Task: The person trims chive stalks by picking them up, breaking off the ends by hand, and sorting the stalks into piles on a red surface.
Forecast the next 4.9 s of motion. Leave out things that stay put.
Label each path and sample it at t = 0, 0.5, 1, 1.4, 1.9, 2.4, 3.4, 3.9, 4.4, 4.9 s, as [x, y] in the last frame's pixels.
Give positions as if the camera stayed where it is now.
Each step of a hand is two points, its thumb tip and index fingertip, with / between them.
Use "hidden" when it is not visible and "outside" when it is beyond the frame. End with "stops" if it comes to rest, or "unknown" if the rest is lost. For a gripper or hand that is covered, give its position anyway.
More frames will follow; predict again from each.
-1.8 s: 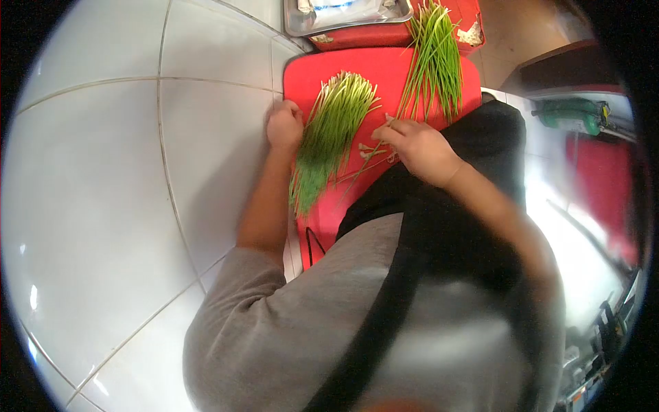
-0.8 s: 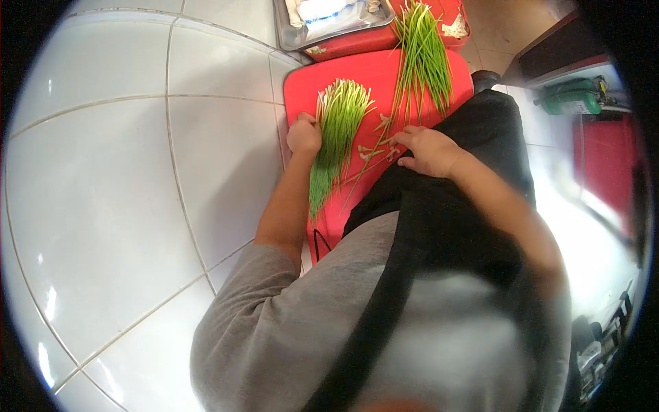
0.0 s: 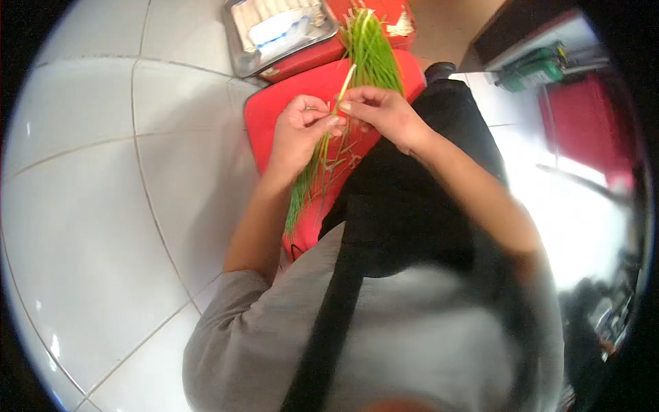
green chive stalk: [334, 115] [389, 125] [401, 128] [400, 124] [400, 122] [398, 120] [393, 107] [405, 95] [352, 65] hidden
left hand: [334, 116]/[328, 106] [393, 119]/[394, 120] [403, 124]/[402, 126] [400, 120]/[404, 126] [400, 118]/[402, 124] [401, 115]/[402, 119] [393, 98]/[394, 102] [412, 100]/[417, 108] [358, 38]/[357, 44] [275, 126]/[272, 127]
right hand: [344, 105]/[342, 110] [402, 102]/[400, 103] [417, 104]/[411, 104] [428, 93]/[420, 96] [426, 96]/[420, 101] [439, 90]/[439, 101] [459, 80]/[462, 76] [473, 52]/[476, 48] [430, 73]/[427, 85] [371, 146]/[368, 137]

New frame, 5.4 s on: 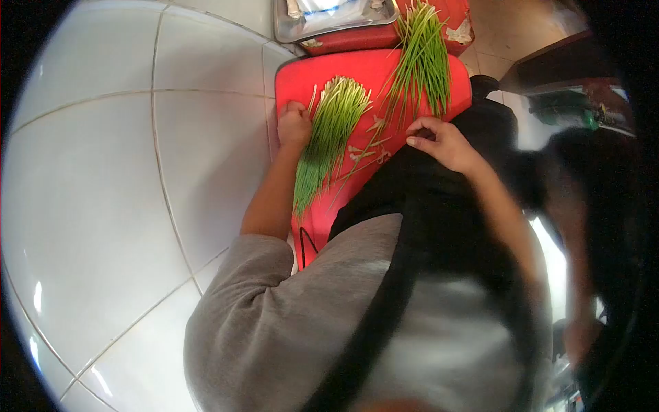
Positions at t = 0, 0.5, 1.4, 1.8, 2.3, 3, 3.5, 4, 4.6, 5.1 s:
green chive stalk: [308, 118] [299, 121] [442, 139] [434, 135] [413, 117] [434, 128] [417, 43] hidden hidden hidden
green chive stalk: hidden hidden hidden hidden hidden hidden hidden hidden [308, 126] [289, 129]
thin wilted chive leaf: hidden hidden hidden hidden [474, 133] [493, 162] [519, 148] [385, 143] [378, 144] [367, 141]
left hand: [306, 112]/[302, 113] [299, 108]/[298, 107] [439, 125]/[443, 124] [441, 130]/[440, 129] [418, 117]/[416, 117] [433, 129]/[433, 135] [431, 22]/[426, 22] [358, 151]/[356, 152] [309, 125]/[304, 123] [290, 123]/[287, 121]
right hand: [411, 141]/[414, 137] [414, 140]/[418, 136] [466, 116]/[455, 113] [450, 130]/[451, 125] [546, 114]/[541, 107] [505, 108]/[501, 104] [564, 105]/[552, 107] [394, 140]/[391, 132] [378, 161]/[381, 150] [396, 142]/[397, 131]

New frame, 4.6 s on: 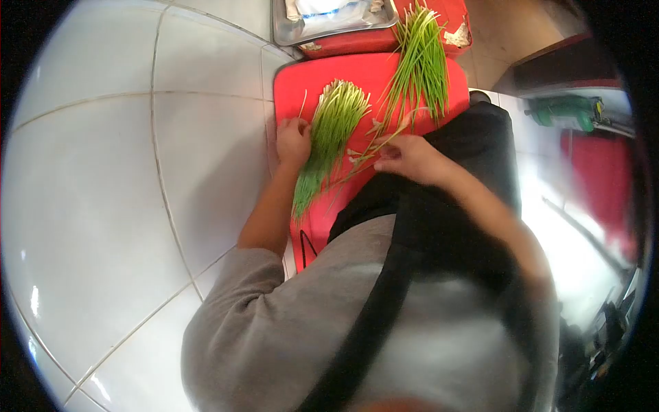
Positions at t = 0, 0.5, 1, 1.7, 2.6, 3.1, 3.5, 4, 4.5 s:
green chive stalk: [308, 130] [288, 132] [401, 130] [419, 151] [372, 121] [408, 60] hidden hidden hidden
green chive stalk: hidden hidden hidden hidden hidden hidden hidden [308, 125] [330, 117]
left hand: [309, 129]/[304, 126] [289, 127]/[286, 125] [394, 126]/[392, 119] [417, 148]/[419, 154] [371, 124]/[375, 129] [421, 34]/[415, 33] [323, 54]/[326, 55] [309, 124]/[306, 123] [328, 111]/[330, 112]
right hand: [379, 164]/[382, 154] [396, 146]/[397, 135] [424, 124]/[416, 120] [483, 123]/[476, 119] [460, 100]/[455, 96] [388, 159]/[386, 156] [385, 167]/[382, 160] [382, 163]/[384, 154] [387, 130]/[388, 128]

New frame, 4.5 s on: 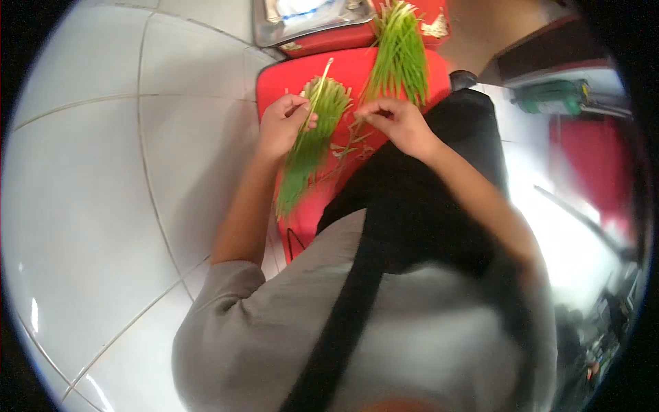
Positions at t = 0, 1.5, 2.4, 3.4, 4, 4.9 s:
green chive stalk: [310, 111] [371, 127] [361, 125] [384, 53] hidden hidden
thin wilted chive leaf: hidden hidden [382, 125] [383, 141] [346, 147] hidden
left hand: [308, 106]/[310, 106] [374, 127]/[374, 131] [364, 126]/[358, 125] [392, 31]/[396, 31] [286, 55]/[287, 60] [299, 119]/[294, 116]
right hand: [366, 120]/[367, 118] [390, 122]/[384, 116] [402, 103]/[398, 105] [382, 151]/[379, 143] [365, 133]/[366, 126] [398, 125]/[395, 115]

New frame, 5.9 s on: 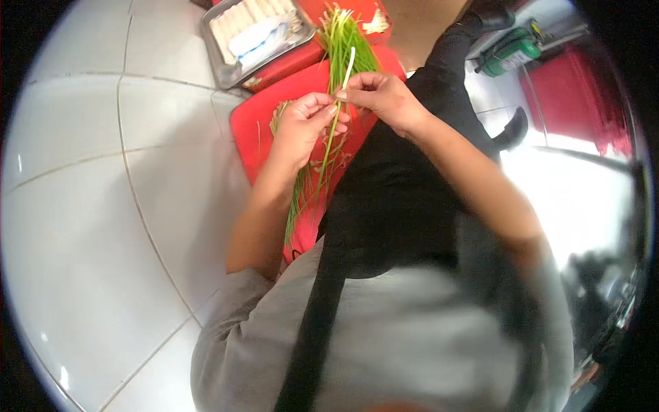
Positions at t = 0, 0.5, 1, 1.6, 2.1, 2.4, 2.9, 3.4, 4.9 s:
green chive stalk: [337, 111] [364, 110] [398, 100] [409, 91] [405, 100] [374, 87] [396, 102] [385, 106] hidden
chive leaf with pale sheath: hidden hidden hidden hidden hidden [427, 85] [410, 94] [402, 94] [324, 158]
left hand: [333, 105]/[338, 104] [367, 112]/[373, 120] [396, 105]/[396, 104] [407, 85]/[411, 92] [396, 82]/[397, 83] [376, 83]/[378, 84] [401, 93]/[408, 97] [390, 105]/[393, 108] [272, 152]/[268, 151]
right hand: [341, 95]/[340, 94] [406, 63]/[401, 64] [421, 79]/[417, 85] [427, 80]/[422, 82] [424, 85]/[424, 89] [468, 63]/[466, 67] [446, 71]/[443, 66] [441, 79]/[441, 72] [334, 128]/[336, 125]

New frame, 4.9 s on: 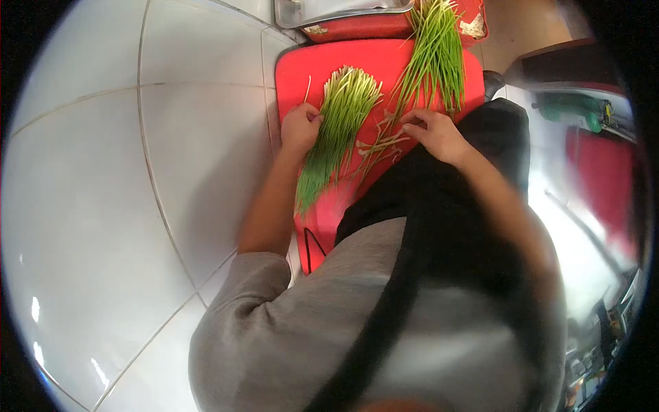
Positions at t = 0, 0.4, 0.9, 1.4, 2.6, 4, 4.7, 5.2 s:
green chive stalk: hidden [317, 113] [306, 108] [437, 125] [462, 134] hidden hidden hidden
left hand: [319, 117]/[314, 115] [316, 107]/[313, 106] [300, 92]/[298, 91] [437, 118]/[436, 115] [464, 135]/[462, 144] [336, 102]/[323, 103] [348, 121]/[346, 117] [304, 117]/[299, 117]
right hand: [406, 127]/[407, 123] [408, 129]/[408, 124] [413, 129]/[415, 126] [457, 112]/[451, 112] [486, 124]/[478, 105] [432, 146]/[430, 134] [435, 135]/[435, 139] [434, 134]/[433, 136]

